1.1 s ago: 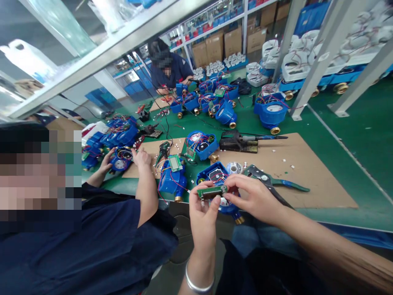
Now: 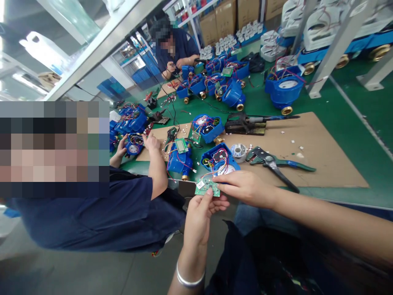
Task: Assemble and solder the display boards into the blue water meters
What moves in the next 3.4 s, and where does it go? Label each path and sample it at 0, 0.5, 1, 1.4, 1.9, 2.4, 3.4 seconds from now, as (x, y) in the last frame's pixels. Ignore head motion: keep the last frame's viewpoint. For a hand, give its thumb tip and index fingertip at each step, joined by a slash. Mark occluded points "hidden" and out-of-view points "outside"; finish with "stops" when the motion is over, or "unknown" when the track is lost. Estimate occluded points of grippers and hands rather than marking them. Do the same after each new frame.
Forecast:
green display circuit board: (208, 188) (218, 187) (235, 180) (229, 172) (231, 170) (235, 165) (223, 176)
left hand: (215, 188)/(223, 195) (220, 189)/(229, 189) (241, 205)/(244, 206) (232, 181)/(230, 175) (232, 176)/(237, 171) (234, 173)/(236, 168) (221, 188)/(225, 175)
right hand: (225, 193)/(216, 189) (235, 191)/(227, 189) (249, 177)/(240, 175) (238, 168)/(234, 169) (237, 166)/(232, 167) (241, 162)/(236, 162) (247, 161)/(237, 157)

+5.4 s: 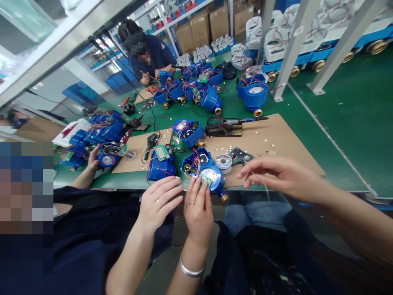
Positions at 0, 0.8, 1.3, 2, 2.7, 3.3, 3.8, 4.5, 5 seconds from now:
right hand: (251, 176)/(241, 177) (214, 198)/(218, 205) (204, 193)/(204, 193) (210, 180)/(213, 184) (212, 178)/(215, 183) (217, 177)/(213, 179) (217, 183)/(211, 181) (220, 184)/(212, 181) (232, 172)/(222, 169)

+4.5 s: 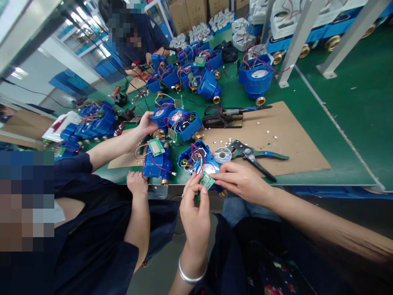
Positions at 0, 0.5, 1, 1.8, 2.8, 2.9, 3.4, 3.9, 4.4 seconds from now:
blue-handled soldering iron: (243, 111) (243, 111) (243, 111) hidden (252, 150) (252, 151) (253, 151) (253, 151) (254, 146)
right hand: (218, 183)/(209, 180) (231, 170)/(220, 167) (254, 117)/(252, 118) unknown

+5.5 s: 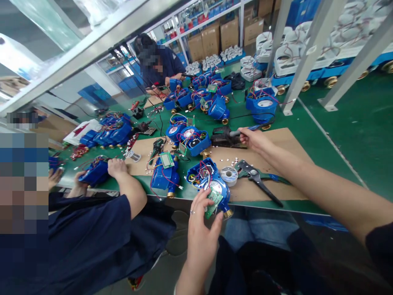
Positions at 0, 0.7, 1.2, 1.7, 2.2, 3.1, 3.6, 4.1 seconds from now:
green display circuit board: (213, 202) (197, 202) (201, 204) (189, 202) (188, 207) (190, 204) (186, 199) (192, 201)
left hand: (217, 211)/(215, 204) (192, 207)/(194, 197) (197, 207)/(200, 198) (182, 202)/(186, 195) (182, 205)/(187, 198) (184, 201)/(190, 197) (181, 201)/(184, 193) (184, 202)/(190, 192)
right hand: (241, 129)/(242, 133) (238, 151)/(235, 150) (203, 200)/(202, 197) (218, 187)/(220, 175) (198, 199)/(188, 186) (195, 194)/(192, 186) (212, 186)/(214, 171) (213, 187)/(212, 173)

